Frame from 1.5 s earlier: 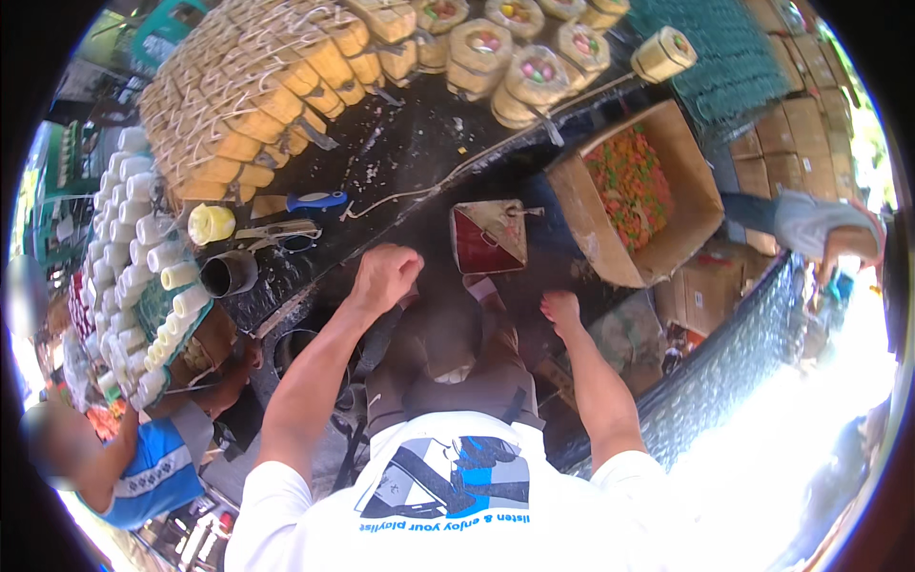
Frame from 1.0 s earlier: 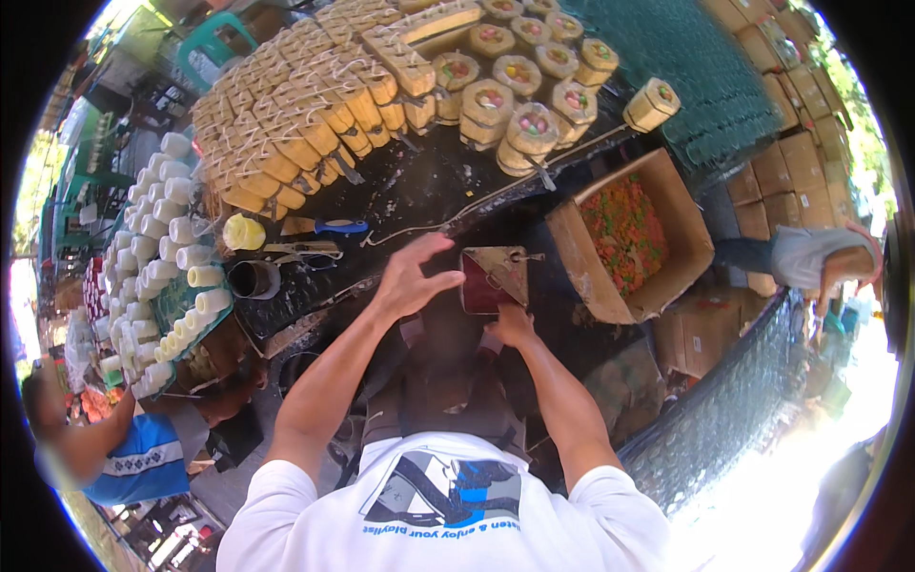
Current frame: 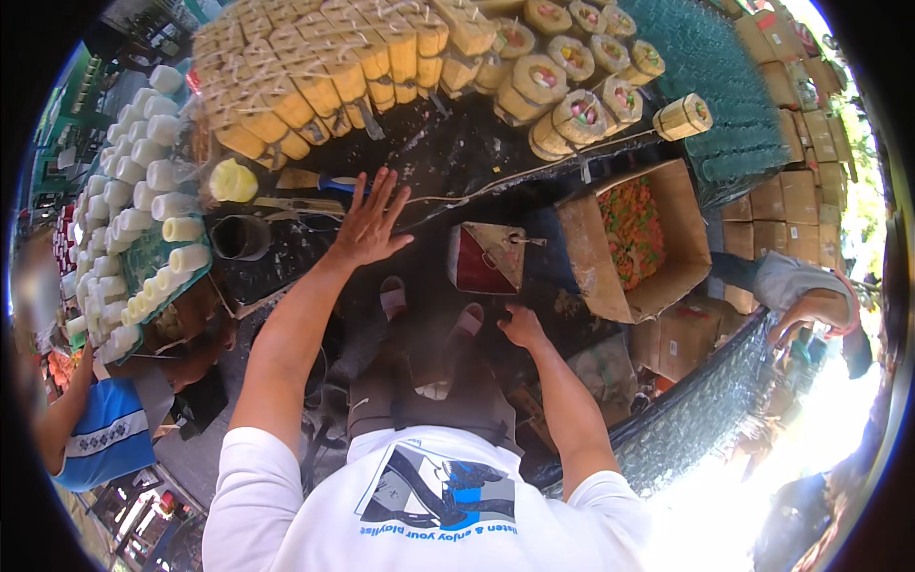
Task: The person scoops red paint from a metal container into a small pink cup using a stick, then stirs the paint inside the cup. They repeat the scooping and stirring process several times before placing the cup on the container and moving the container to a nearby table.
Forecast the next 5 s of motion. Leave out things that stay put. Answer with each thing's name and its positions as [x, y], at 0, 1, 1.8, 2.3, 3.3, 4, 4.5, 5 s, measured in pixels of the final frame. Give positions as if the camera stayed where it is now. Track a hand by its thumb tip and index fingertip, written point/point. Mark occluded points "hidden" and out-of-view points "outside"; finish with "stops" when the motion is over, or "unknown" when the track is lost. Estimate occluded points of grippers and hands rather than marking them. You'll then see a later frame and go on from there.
wooden stirring stick: [530, 240] [529, 252] [494, 291] hidden hidden hidden hidden [499, 266]
left hand: [408, 238]/[408, 185] [401, 240]/[405, 191] [396, 238]/[402, 186] [388, 237]/[400, 186] [379, 233]/[396, 184] [386, 235]/[402, 185] stops
right hand: [498, 318]/[509, 300] [543, 275]/[544, 279] [506, 321]/[510, 319] [469, 297]/[467, 292] [475, 309]/[470, 295] [474, 305]/[469, 301] [467, 295]/[476, 285] [476, 308]/[485, 300]

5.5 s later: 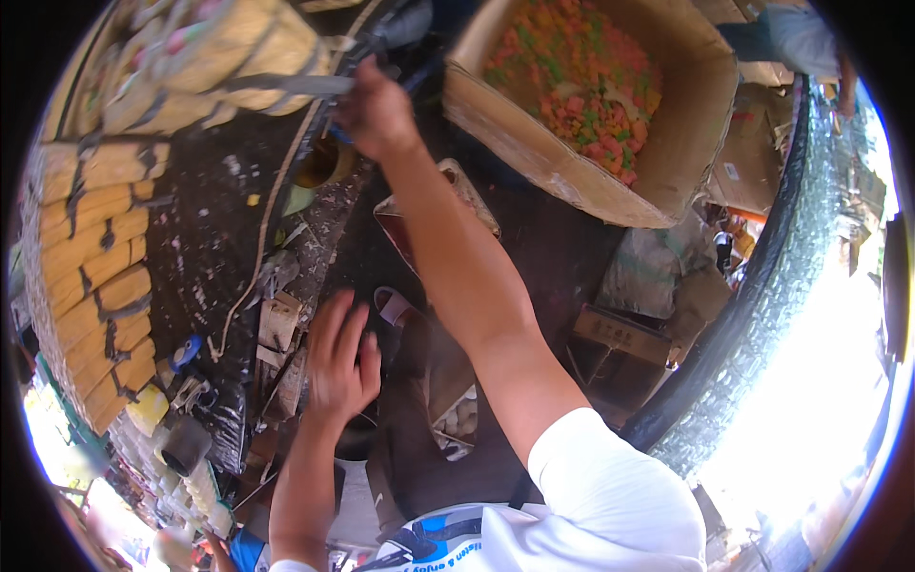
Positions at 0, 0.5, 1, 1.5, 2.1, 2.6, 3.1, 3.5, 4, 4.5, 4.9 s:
bunch of thin bamboo sticks: hidden hidden [335, 99] [339, 93] [333, 117] [332, 128] [331, 139] [331, 149] [337, 129] stops
left hand: [371, 340]/[360, 301] [312, 109]/[288, 91] [329, 101]/[313, 95] [328, 107]/[321, 100] [331, 152]/[331, 154] [302, 131]/[304, 135] [306, 129]/[312, 133] [328, 147]/[332, 150] [338, 150]/[336, 156] [325, 133]/[321, 142] [330, 127]/[324, 138]
right hand: [363, 58]/[336, 65] [380, 162]/[377, 153] [406, 259]/[406, 250] [406, 269]/[404, 259] [399, 225]/[399, 221] [327, 102]/[333, 85] [344, 105]/[351, 107] [342, 119]/[339, 120] [338, 139]/[335, 146] [339, 140]/[343, 152] [336, 149]/[332, 166]

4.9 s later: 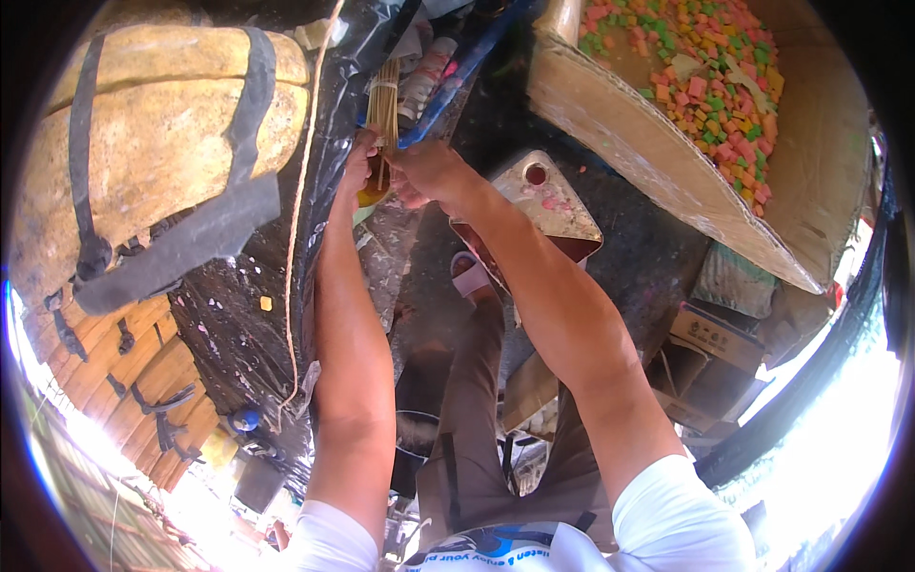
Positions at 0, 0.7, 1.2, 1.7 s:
bunch of thin bamboo sticks: [383, 122] [393, 125] [422, 172] [408, 175]
left hand: [377, 127]/[373, 139] [378, 112]/[376, 124] [373, 141]/[389, 147] [416, 243]/[427, 261]
right hand: [388, 155]/[387, 176] [391, 167]/[387, 189] [428, 237]/[428, 261] [422, 230]/[421, 249]

